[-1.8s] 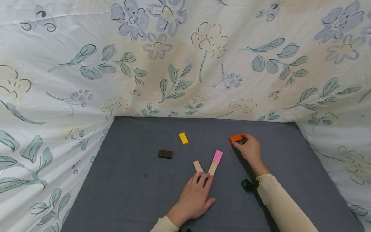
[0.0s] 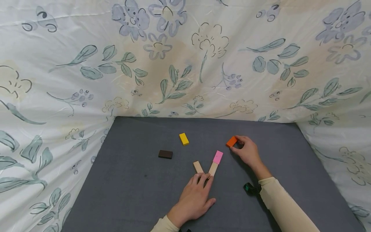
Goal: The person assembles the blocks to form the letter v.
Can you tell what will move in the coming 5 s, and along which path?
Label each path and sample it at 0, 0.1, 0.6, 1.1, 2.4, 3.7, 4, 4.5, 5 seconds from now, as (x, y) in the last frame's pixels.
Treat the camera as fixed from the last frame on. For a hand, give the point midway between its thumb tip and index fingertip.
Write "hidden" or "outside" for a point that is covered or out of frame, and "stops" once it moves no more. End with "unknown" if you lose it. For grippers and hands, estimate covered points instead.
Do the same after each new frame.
orange block: (232, 142) (231, 142) (230, 142) (229, 143) (225, 145) (222, 146) stops
right hand: (236, 142) (236, 142) (234, 143) (233, 143) (229, 145) (226, 146) stops

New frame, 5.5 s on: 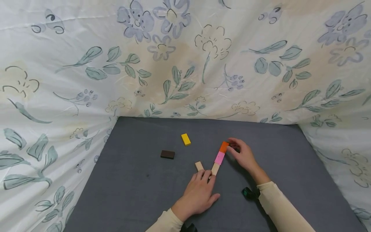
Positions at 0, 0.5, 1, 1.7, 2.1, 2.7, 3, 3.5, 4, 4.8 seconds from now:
left hand: (219, 188) (219, 184) (197, 164) (177, 154) (169, 152) stops
right hand: (230, 144) (232, 144) (231, 147) (225, 156) (223, 159) (212, 172) (209, 179) (206, 185) stops

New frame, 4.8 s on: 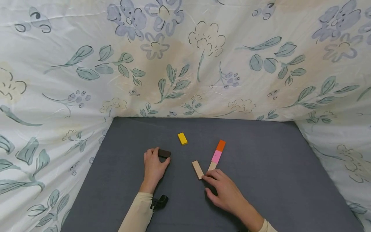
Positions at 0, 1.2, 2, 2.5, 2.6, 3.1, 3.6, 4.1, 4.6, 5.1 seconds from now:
dark brown block: (165, 153) (169, 155) (173, 155) (176, 155) (177, 156) (180, 155) (183, 156) (184, 155) (187, 155) (190, 155)
left hand: (164, 153) (169, 154) (173, 155) (177, 155) (178, 155) (181, 155) (184, 155) (185, 156) (188, 155) (190, 154)

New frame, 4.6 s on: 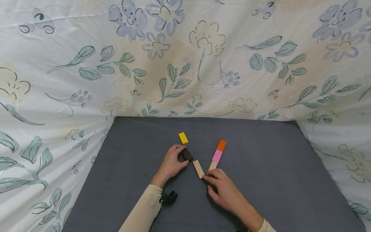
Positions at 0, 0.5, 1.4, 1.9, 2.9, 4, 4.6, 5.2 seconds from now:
left hand: (188, 154) (191, 153) (193, 154) (194, 155) (192, 154) (187, 151) (180, 142) (180, 138)

